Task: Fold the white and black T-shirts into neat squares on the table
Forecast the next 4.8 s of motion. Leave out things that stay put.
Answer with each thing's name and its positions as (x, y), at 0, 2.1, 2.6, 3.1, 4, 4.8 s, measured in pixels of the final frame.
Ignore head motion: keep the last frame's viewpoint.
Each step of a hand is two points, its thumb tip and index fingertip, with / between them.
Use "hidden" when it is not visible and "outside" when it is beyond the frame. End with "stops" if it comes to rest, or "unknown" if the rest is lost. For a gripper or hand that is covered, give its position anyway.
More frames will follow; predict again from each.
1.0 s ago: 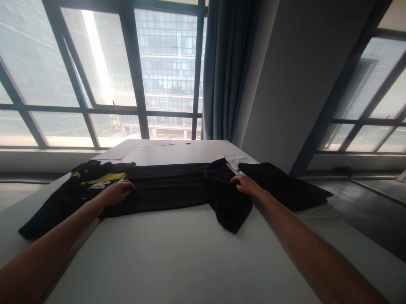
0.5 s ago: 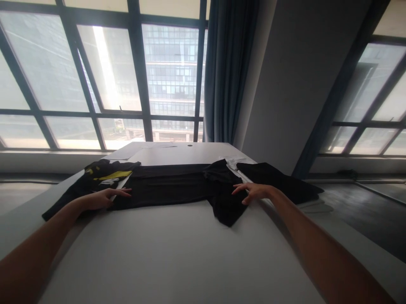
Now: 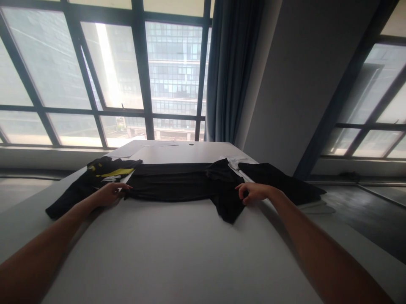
plain black T-shirt: (184, 184) (180, 191) (179, 196) (179, 199) (177, 190) (174, 191)
right hand: (246, 205)/(242, 200) (237, 172)/(237, 170) (237, 182)/(231, 176) (240, 185)/(232, 177) (222, 184)/(224, 182) (207, 188)/(210, 182)

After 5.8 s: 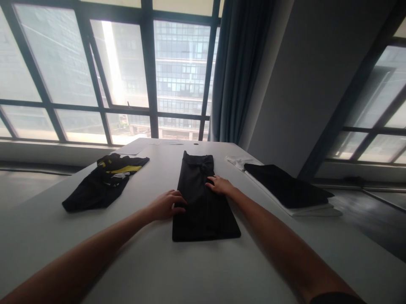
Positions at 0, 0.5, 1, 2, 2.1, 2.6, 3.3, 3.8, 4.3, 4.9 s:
plain black T-shirt: (200, 197) (201, 197) (200, 198) (200, 204) (201, 206) (209, 230) (206, 238) (202, 225) (198, 223) (198, 224)
left hand: (186, 211)/(188, 206) (179, 203)/(177, 205) (186, 218)/(190, 202) (191, 214)/(190, 200) (189, 211)/(188, 197) (188, 212)/(187, 204) (181, 187)/(184, 187) (180, 173)/(180, 169) (175, 167)/(174, 166) (197, 170)/(190, 175)
right hand: (206, 183)/(208, 178) (210, 192)/(212, 185) (210, 194)/(212, 186) (208, 201)/(206, 191) (208, 200)/(206, 192) (212, 195)/(211, 194) (196, 197)/(195, 186) (200, 183)/(200, 182) (210, 173)/(208, 171) (198, 188)/(191, 180)

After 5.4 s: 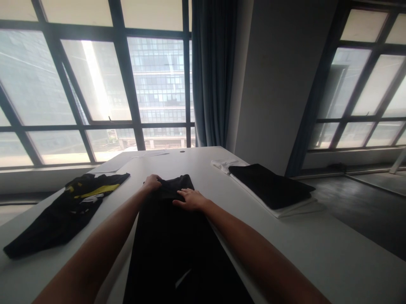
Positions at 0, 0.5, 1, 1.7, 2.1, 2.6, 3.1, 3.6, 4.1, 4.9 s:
plain black T-shirt: (178, 241) (179, 246) (170, 230) (159, 217) (175, 200) (181, 197) (181, 203) stops
left hand: (160, 185)/(162, 181) (176, 196)/(170, 192) (175, 184)/(174, 177) (156, 198)/(155, 191) (168, 193)/(164, 186) (169, 201)/(172, 192) (157, 228)/(165, 215) (151, 224)/(159, 223) (149, 217)/(153, 215) (158, 225)/(157, 216)
right hand: (172, 202)/(177, 190) (175, 203)/(180, 189) (183, 196)/(187, 188) (173, 198)/(179, 190) (188, 191)/(189, 184) (196, 197)/(195, 191) (209, 206)/(201, 200) (212, 211)/(204, 212) (206, 205)/(205, 205) (207, 214)/(205, 203)

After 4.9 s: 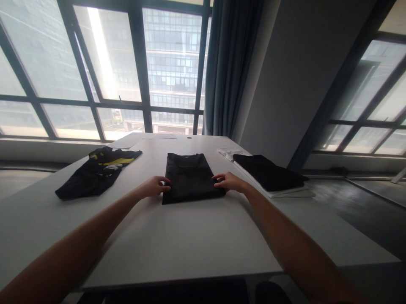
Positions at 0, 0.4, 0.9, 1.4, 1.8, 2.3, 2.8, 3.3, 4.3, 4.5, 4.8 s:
left hand: (172, 190)/(170, 185) (170, 193)/(168, 189) (190, 193)/(190, 184) (184, 195)/(180, 184) (180, 187)/(177, 177) (182, 191)/(181, 180) (191, 202)/(195, 189) (160, 194)/(170, 186) (169, 174)/(164, 170) (167, 182)/(165, 172) (166, 182)/(167, 173)
right hand: (212, 186)/(211, 180) (214, 195)/(212, 185) (194, 187)/(194, 177) (197, 188)/(201, 178) (197, 184)/(201, 175) (198, 185)/(201, 176) (196, 188)/(197, 178) (220, 186)/(210, 180) (207, 173)/(208, 169) (207, 178)/(204, 173) (208, 179)/(204, 175)

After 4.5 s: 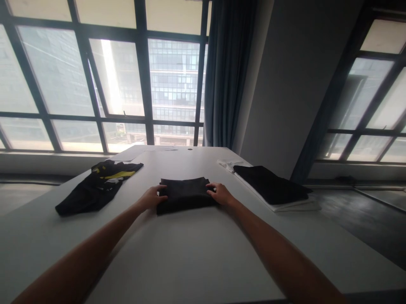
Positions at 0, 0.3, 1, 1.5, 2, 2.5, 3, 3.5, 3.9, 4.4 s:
plain black T-shirt: (185, 194) (185, 195) (185, 195) (186, 194) (186, 194) (186, 194) (186, 194) (184, 193) (203, 183) (202, 179)
left hand: (167, 196)/(166, 185) (166, 196)/(167, 186) (169, 200)/(167, 192) (184, 201)/(184, 193) (184, 186)/(182, 181) (178, 185)/(169, 180) (164, 186)/(158, 182) (156, 190)/(157, 187) (156, 190)/(156, 187) (161, 186)/(158, 186)
right hand: (207, 191)/(205, 186) (209, 192)/(205, 188) (208, 193)/(206, 188) (191, 199)/(192, 190) (185, 189)/(188, 181) (196, 185)/(205, 180) (200, 189)/(211, 177) (201, 183)/(201, 174) (219, 174)/(216, 169) (215, 171)/(211, 169)

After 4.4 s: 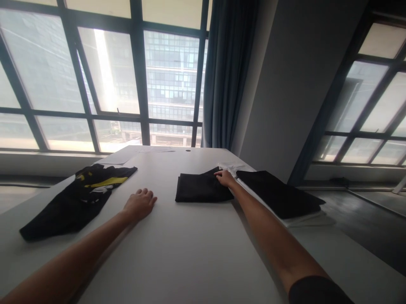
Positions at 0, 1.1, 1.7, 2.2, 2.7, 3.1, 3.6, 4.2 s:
plain black T-shirt: (203, 187) hidden (236, 167) stops
black T-shirt with yellow print: (79, 197) (79, 197) (79, 197) (81, 194) (128, 194) (139, 195) (149, 195) (171, 192)
left hand: (157, 197)/(154, 197) (168, 191)/(167, 187) (162, 186)/(161, 185) (117, 192)/(108, 190) (170, 203)/(169, 200) (166, 204)/(168, 202) (143, 201)/(138, 195) (134, 201)/(135, 187)

